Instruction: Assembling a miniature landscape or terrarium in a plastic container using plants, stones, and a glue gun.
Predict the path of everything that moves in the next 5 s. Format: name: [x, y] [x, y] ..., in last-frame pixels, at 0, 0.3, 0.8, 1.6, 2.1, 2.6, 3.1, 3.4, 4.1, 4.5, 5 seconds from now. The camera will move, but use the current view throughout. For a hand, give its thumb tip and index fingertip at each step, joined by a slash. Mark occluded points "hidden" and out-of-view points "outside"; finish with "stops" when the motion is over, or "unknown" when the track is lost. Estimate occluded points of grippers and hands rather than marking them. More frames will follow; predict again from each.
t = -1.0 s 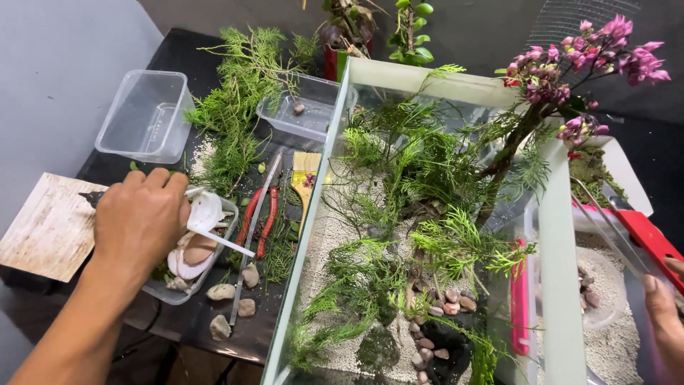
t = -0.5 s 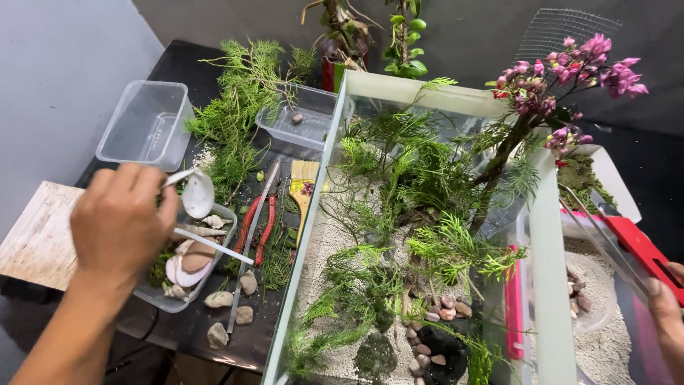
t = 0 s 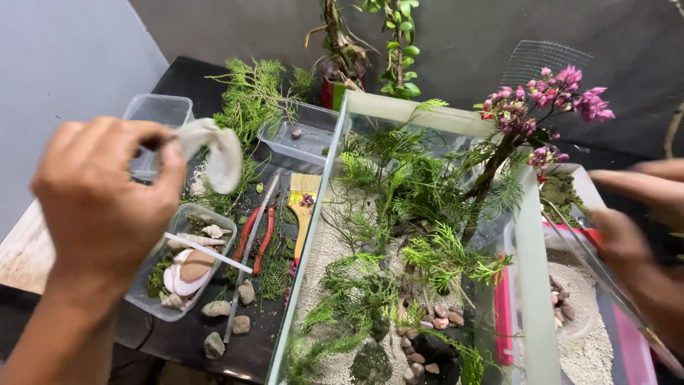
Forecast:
white hinged clam shell: [216, 153] [263, 165] [234, 177] [253, 199] [476, 266] [495, 250] [446, 302] [438, 330] [441, 353] [432, 361] [434, 363]
left hand: [171, 137]/[163, 136] [246, 138]/[239, 133] [224, 152]/[217, 133] [240, 172]/[225, 154] [477, 214]/[457, 221] [481, 226]/[477, 211] [452, 276]/[459, 271] [451, 311]/[468, 306] [422, 297]/[429, 293] [405, 312]/[392, 310] [382, 321]/[369, 330]
right hand: [605, 205]/[590, 179] [335, 169]/[344, 125] [299, 114]/[302, 138] [317, 173]/[265, 155] [484, 235]/[482, 225] [520, 235]/[511, 219] [535, 308]/[481, 287] [509, 351]/[467, 317] outside/[497, 375] outside/[491, 381] [465, 384]/[478, 384]

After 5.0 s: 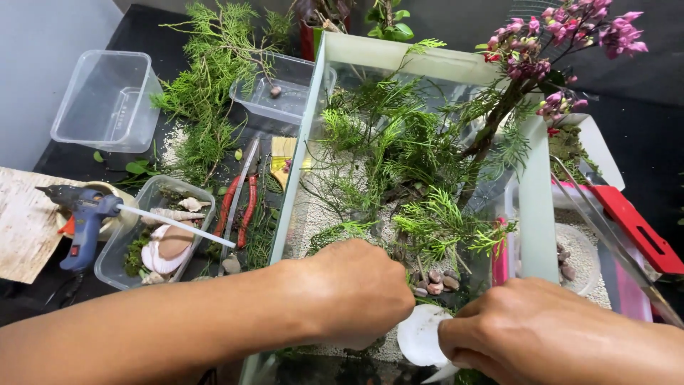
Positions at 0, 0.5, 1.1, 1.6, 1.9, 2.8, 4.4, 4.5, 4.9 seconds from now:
white hinged clam shell: [427, 340] [403, 337] [395, 335] [393, 330] [391, 331] [399, 333] stops
clear sand bin with pink latches: [582, 262] [582, 262] [582, 262] [582, 262] [582, 262] [570, 294] hidden hidden hidden
left hand: [372, 298]/[359, 307] [370, 304]/[352, 314] [352, 291]/[331, 309] [345, 294]/[339, 310] [344, 296]/[341, 308] [315, 119]/[323, 103] [274, 124]/[282, 114] [286, 141]/[291, 135] [292, 205]/[298, 201]
right hand: [460, 355]/[473, 355] [436, 337]/[438, 339] [439, 330]/[431, 349] [442, 335]/[429, 349] [444, 334]/[432, 352] [636, 330]/[642, 343] unknown

